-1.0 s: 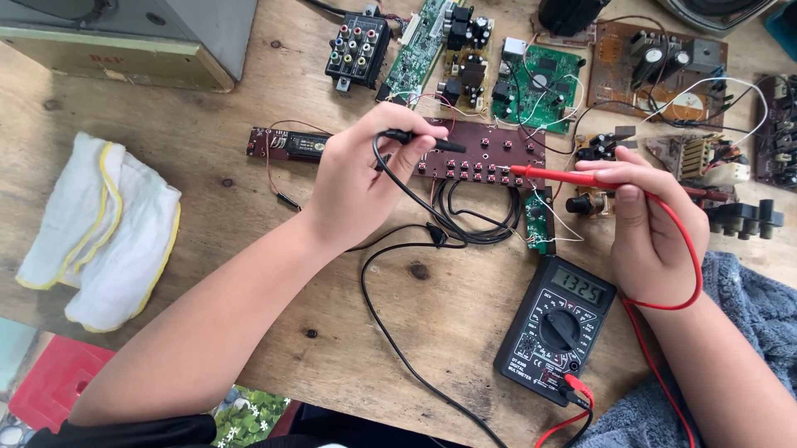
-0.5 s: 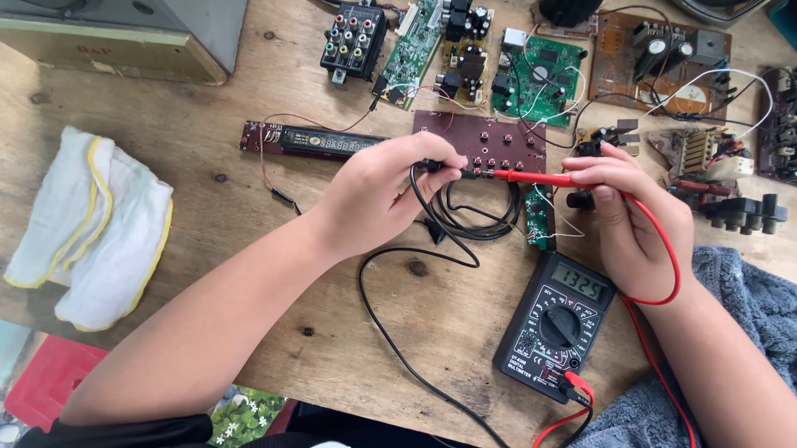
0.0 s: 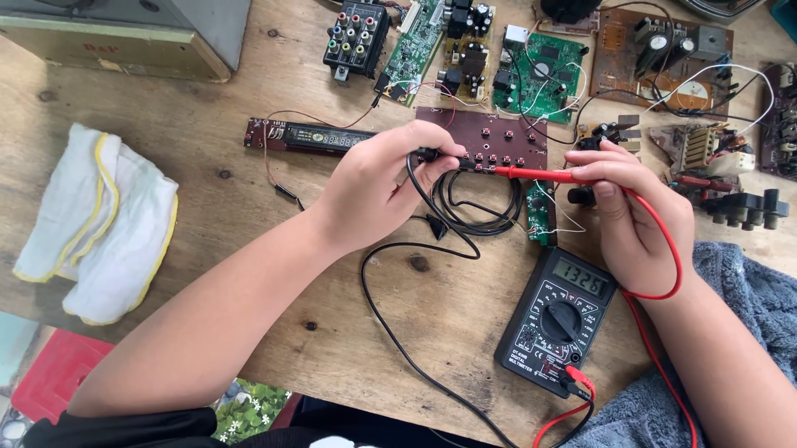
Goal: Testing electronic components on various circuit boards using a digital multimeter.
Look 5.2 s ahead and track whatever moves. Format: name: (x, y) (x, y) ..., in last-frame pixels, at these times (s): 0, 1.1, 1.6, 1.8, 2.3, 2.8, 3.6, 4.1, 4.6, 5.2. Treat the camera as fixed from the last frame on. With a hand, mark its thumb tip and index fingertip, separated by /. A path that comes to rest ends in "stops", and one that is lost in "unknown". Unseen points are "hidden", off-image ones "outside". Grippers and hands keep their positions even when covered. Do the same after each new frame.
red multimeter test probe: (550, 175) (550, 176) (565, 172) (568, 174) (545, 185) (546, 178) (542, 179) (554, 174) (567, 176) (556, 180)
black multimeter test probe: (443, 158) (442, 158) (430, 156) (430, 149) (448, 185) (449, 186) (450, 186) (462, 174) (467, 191) (465, 199)
left hand: (450, 162)/(454, 151) (449, 165)/(453, 153) (438, 156)/(442, 141) (438, 147)/(437, 136) (461, 193)/(475, 177) (462, 195)/(486, 181) (461, 191)/(478, 175) (461, 187)/(477, 166) (467, 195)/(481, 192) (449, 186)/(485, 190)
right hand: (606, 181)/(579, 179) (606, 179)/(579, 177) (628, 175)/(605, 169) (632, 172)/(608, 171) (597, 190)/(571, 187) (601, 189)/(572, 182) (597, 190)/(571, 187) (583, 188)/(572, 180) (606, 181)/(595, 172) (593, 189)/(580, 182)

